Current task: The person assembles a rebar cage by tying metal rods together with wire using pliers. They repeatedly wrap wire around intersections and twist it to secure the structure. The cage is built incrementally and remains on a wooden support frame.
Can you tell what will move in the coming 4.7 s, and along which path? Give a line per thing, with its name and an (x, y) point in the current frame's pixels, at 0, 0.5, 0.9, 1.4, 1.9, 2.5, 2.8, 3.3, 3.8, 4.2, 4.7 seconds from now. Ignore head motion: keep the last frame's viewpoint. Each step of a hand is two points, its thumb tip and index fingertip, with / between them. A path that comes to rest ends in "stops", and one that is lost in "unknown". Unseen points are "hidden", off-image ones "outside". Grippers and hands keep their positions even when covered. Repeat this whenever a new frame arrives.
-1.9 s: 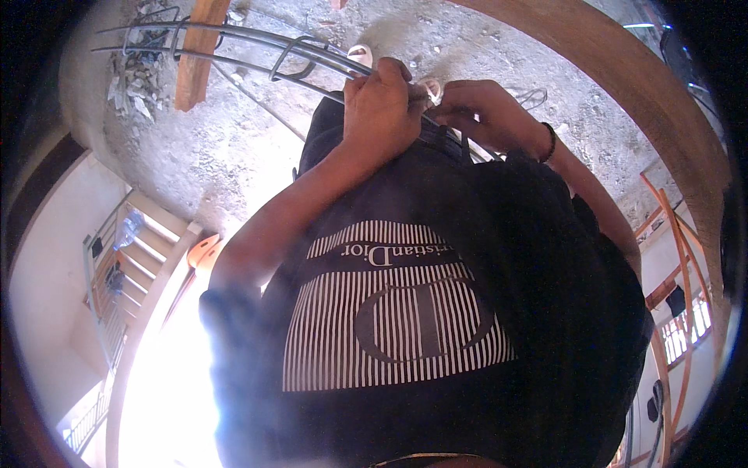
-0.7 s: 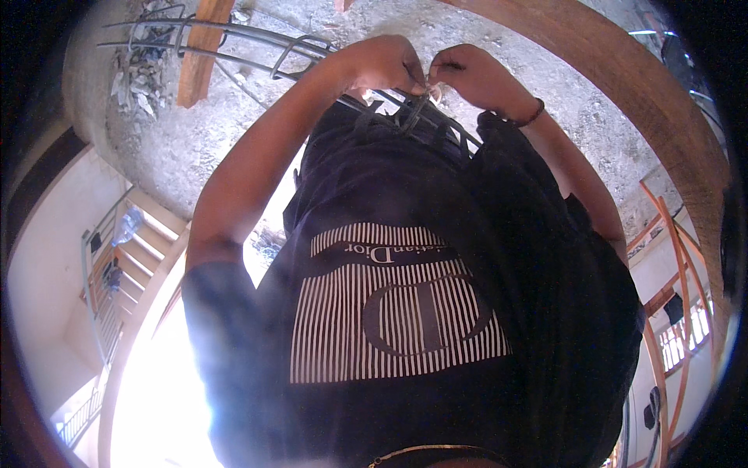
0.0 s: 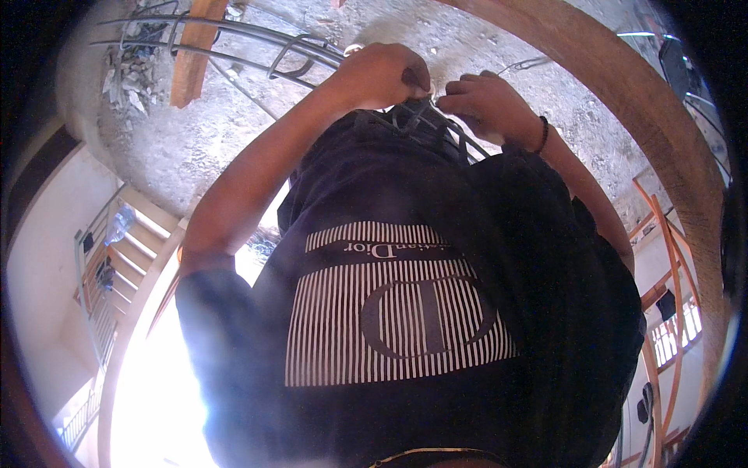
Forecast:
black pincer pliers with yellow bands: hidden hidden hidden (523, 227) (538, 248) (552, 134) (485, 56) (458, 54) (455, 52) (454, 56) (462, 58)
thin tie wire: (434, 96) (424, 71) (435, 63) (448, 51) (448, 51) (448, 51) (448, 51) (426, 87) (425, 87) hidden hidden
left hand: (421, 93)/(418, 82) (418, 90)/(417, 83) (410, 76)/(401, 65) (381, 118)/(371, 101) (398, 120)/(389, 96) (419, 119)/(408, 90) (423, 117)/(414, 94) (427, 114)/(410, 95) (427, 115)/(410, 96) (413, 64)/(399, 50) (491, 79)/(460, 85)
right hand: (455, 113)/(440, 106) (428, 68)/(421, 61) (548, 138)/(549, 127) (519, 254)/(526, 253) (530, 246)/(529, 241) (569, 173)/(555, 151) (508, 63)/(481, 47) (481, 48)/(456, 44) (474, 44)/(454, 45) (473, 42)/(463, 43) (476, 51)/(469, 38)

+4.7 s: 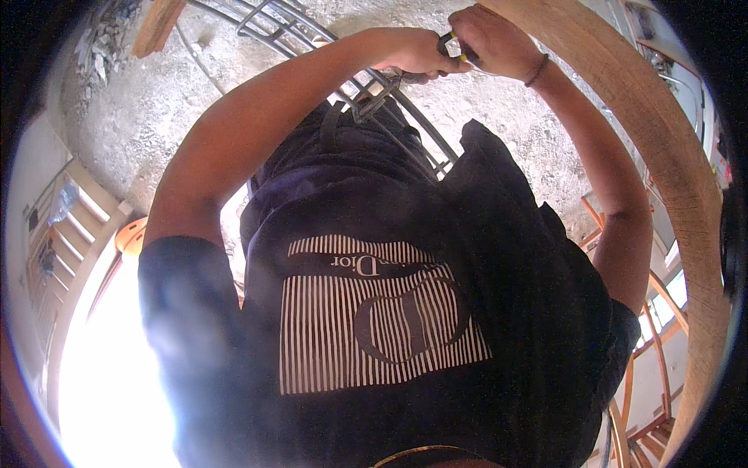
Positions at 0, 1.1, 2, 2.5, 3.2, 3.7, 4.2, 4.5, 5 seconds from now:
black pincer pliers with yellow bands: (445, 54) (442, 53) (464, 74) (441, 62) (423, 54) (423, 47) (433, 49) (434, 39) (458, 54)
left hand: (471, 78)/(436, 80) (469, 73)/(439, 75) (450, 86)/(437, 88) (376, 95)/(357, 77) (397, 108)/(372, 84) (377, 105)/(359, 87) (417, 38)/(383, 44) (456, 64)/(436, 71) (446, 69)/(436, 60)
right hand: (461, 50)/(458, 36) (466, 39)/(460, 29) (491, 98)/(487, 93) (457, 46)/(455, 39) (423, 41)/(413, 32) (433, 34)/(425, 23) (457, 34)/(452, 23) (449, 34)/(449, 24) (479, 80)/(464, 70)

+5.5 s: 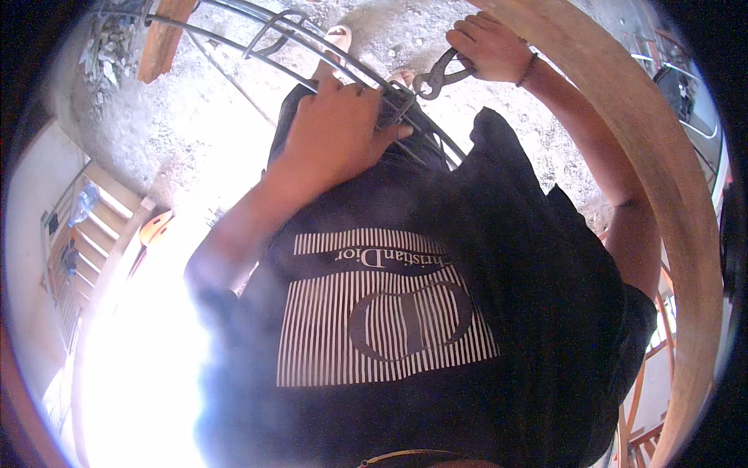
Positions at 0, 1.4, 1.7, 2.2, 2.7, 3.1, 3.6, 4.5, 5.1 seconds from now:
black pincer pliers with yellow bands: (450, 68) (473, 66) (450, 75) (459, 79) (450, 85) (448, 70) (443, 72) (462, 64) (481, 75)
left hand: (401, 126)/(371, 98) (452, 84)/(440, 68) (407, 138)/(380, 116) (418, 130)/(390, 118) (407, 130)/(384, 119) (422, 132)/(407, 89) (397, 117)/(396, 84) (479, 94)/(442, 90) (466, 100)/(449, 81)
right hand: (466, 54)/(455, 39) (472, 65)/(467, 52) (465, 60)/(453, 56) (483, 69)/(467, 61) (449, 86)/(440, 70) (457, 70)/(447, 48) (451, 72)/(442, 54) (473, 56)/(461, 40) (501, 94)/(503, 83)

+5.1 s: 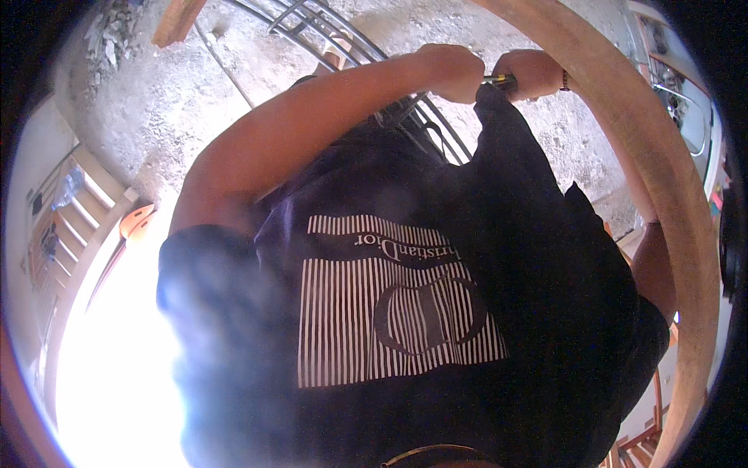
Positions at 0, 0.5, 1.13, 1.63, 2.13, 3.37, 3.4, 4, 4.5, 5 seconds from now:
black pincer pliers with yellow bands: (489, 82) (477, 74) (472, 72) (491, 78) (490, 71) (482, 89) (484, 91) (505, 90) (535, 178) (460, 275)
thin tie wire: hidden hidden hidden hidden hidden hidden hidden (521, 69) (553, 157) (446, 143)
left hand: (473, 104)/(457, 84) (510, 101)/(486, 97) (491, 98)/(478, 96) (474, 88)/(467, 75) (478, 101)/(468, 86) (467, 106)/(459, 97) (466, 104)/(461, 93) (493, 101)/(475, 92) (549, 198)/(523, 180) (498, 129)/(469, 151)
right hand: (506, 102)/(509, 92) (502, 67)/(488, 43) (491, 59)/(485, 44) (506, 96)/(496, 59) (490, 79)/(490, 65) (493, 102)/(486, 74) (494, 106)/(485, 77) (510, 88)/(520, 75) (535, 173)/(540, 178) (420, 239)/(411, 240)

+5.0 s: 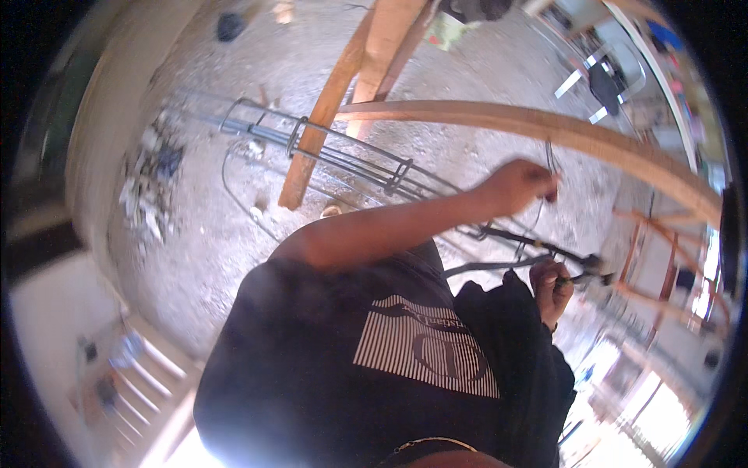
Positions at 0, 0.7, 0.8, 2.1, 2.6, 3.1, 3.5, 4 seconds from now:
black pincer pliers with yellow bands: (575, 269) (552, 327) (543, 286) (515, 248) stops
thin tie wire: (543, 201) (306, 110) (313, 134) (446, 249) (443, 229) (412, 219) hidden hidden
left hand: (560, 181)/(551, 201) (308, 112)/(321, 131) (317, 141)/(325, 159) (399, 187)/(406, 164) (383, 191)/(395, 176) (372, 174)/(380, 153) (262, 192)/(259, 196) (283, 131)/(291, 127)
right hand: (547, 265)/(540, 274) (516, 321)/(514, 309) (521, 290)/(521, 285) (438, 269)/(432, 264) (426, 234)/(421, 228) (407, 225)/(402, 221) (418, 205)/(412, 202) (374, 185)/(394, 163)

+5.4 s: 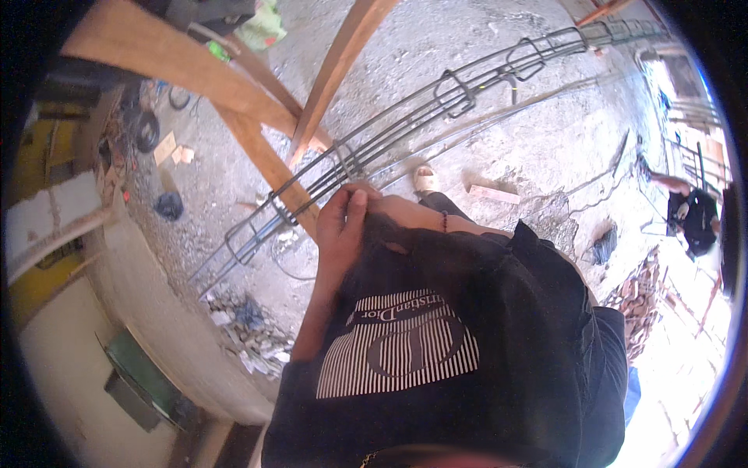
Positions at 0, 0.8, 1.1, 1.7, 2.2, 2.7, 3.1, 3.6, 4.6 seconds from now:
thin tie wire: hidden hidden hidden hidden (354, 155) (391, 175) (401, 161) (376, 161) (372, 167)
left hand: (366, 194)/(367, 187) (348, 150)/(336, 162) (352, 147)/(343, 158) (362, 140)/(353, 150) (344, 159)/(365, 162) (396, 180)/(405, 174) (350, 155)/(345, 143) (365, 146)/(355, 136) (374, 182)/(368, 179)
right hand: (370, 229)/(355, 217) (380, 154)/(401, 82) (377, 157)/(395, 82) unknown

